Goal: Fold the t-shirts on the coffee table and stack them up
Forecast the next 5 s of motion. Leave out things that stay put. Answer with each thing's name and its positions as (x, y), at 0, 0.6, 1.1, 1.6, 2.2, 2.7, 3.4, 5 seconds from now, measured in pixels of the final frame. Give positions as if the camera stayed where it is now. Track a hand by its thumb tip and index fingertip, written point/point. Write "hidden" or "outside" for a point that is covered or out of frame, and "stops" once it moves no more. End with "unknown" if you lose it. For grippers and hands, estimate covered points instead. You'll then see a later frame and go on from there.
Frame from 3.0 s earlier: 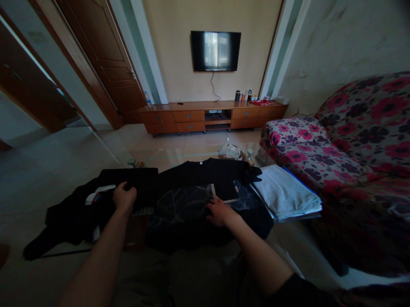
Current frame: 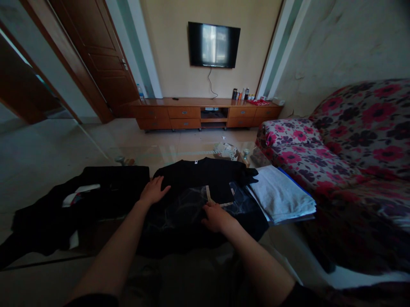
left hand: (169, 186)/(163, 177) (158, 178)/(159, 171) (156, 174)/(153, 167) (159, 176)/(159, 170) (153, 187)/(148, 190) (155, 186)/(152, 188) (178, 194)/(174, 185) (177, 195)/(173, 185)
right hand: (203, 221)/(202, 210) (203, 221)/(202, 210) (202, 220)/(202, 210) (201, 221)/(201, 210) (202, 221)/(202, 210) (202, 221)/(202, 210) (245, 178)/(249, 175) (257, 174)/(259, 175)

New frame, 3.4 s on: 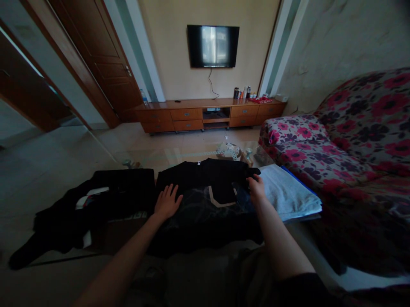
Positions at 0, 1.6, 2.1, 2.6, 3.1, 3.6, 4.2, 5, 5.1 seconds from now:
right hand: (247, 178)/(251, 175) (259, 173)/(261, 175) (257, 174)/(260, 174) unknown

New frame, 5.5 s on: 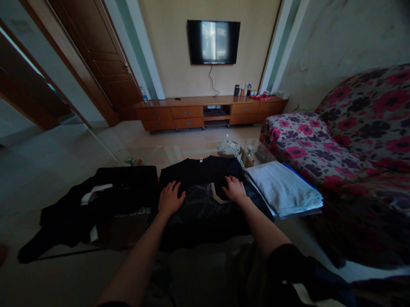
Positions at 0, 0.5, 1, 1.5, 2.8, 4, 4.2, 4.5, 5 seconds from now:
left hand: (183, 192)/(180, 183) (183, 192)/(180, 183) (184, 192)/(180, 183) (184, 193)/(180, 183) (184, 193)/(180, 183) (177, 181)/(172, 173) (179, 180)/(171, 171) (180, 177)/(171, 169) (175, 179)/(173, 175)
right hand: (224, 187)/(226, 179) (223, 177)/(224, 178) (228, 182)/(237, 174) (229, 184)/(245, 178) (224, 178)/(225, 177) (227, 175)/(233, 168) (227, 170)/(235, 163) (226, 167)/(232, 160) (227, 171)/(231, 164)

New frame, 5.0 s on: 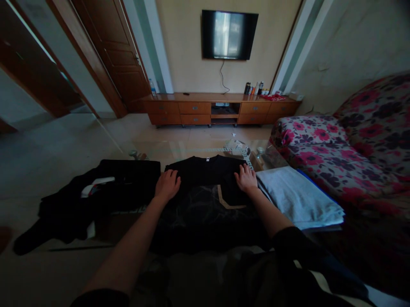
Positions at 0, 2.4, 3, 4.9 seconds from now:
black t-shirt with gray pattern and chest pocket: (209, 204) (210, 221) (207, 207) (210, 230)
left hand: (180, 178)/(178, 173) (139, 243)/(147, 239) (134, 236)/(144, 211) unknown

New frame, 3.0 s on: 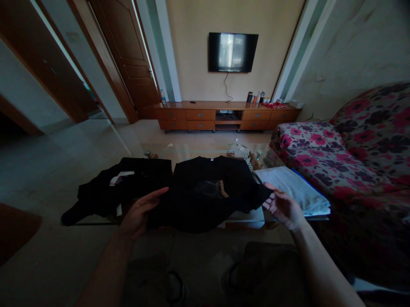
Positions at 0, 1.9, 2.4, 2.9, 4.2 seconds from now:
black t-shirt with gray pattern and chest pocket: (211, 195) (213, 215) (213, 206) (214, 197) (213, 194)
right hand: (272, 193)/(264, 186) (313, 228)/(302, 223) (294, 206)/(290, 207) (260, 190)/(261, 194) (260, 196)/(261, 188)

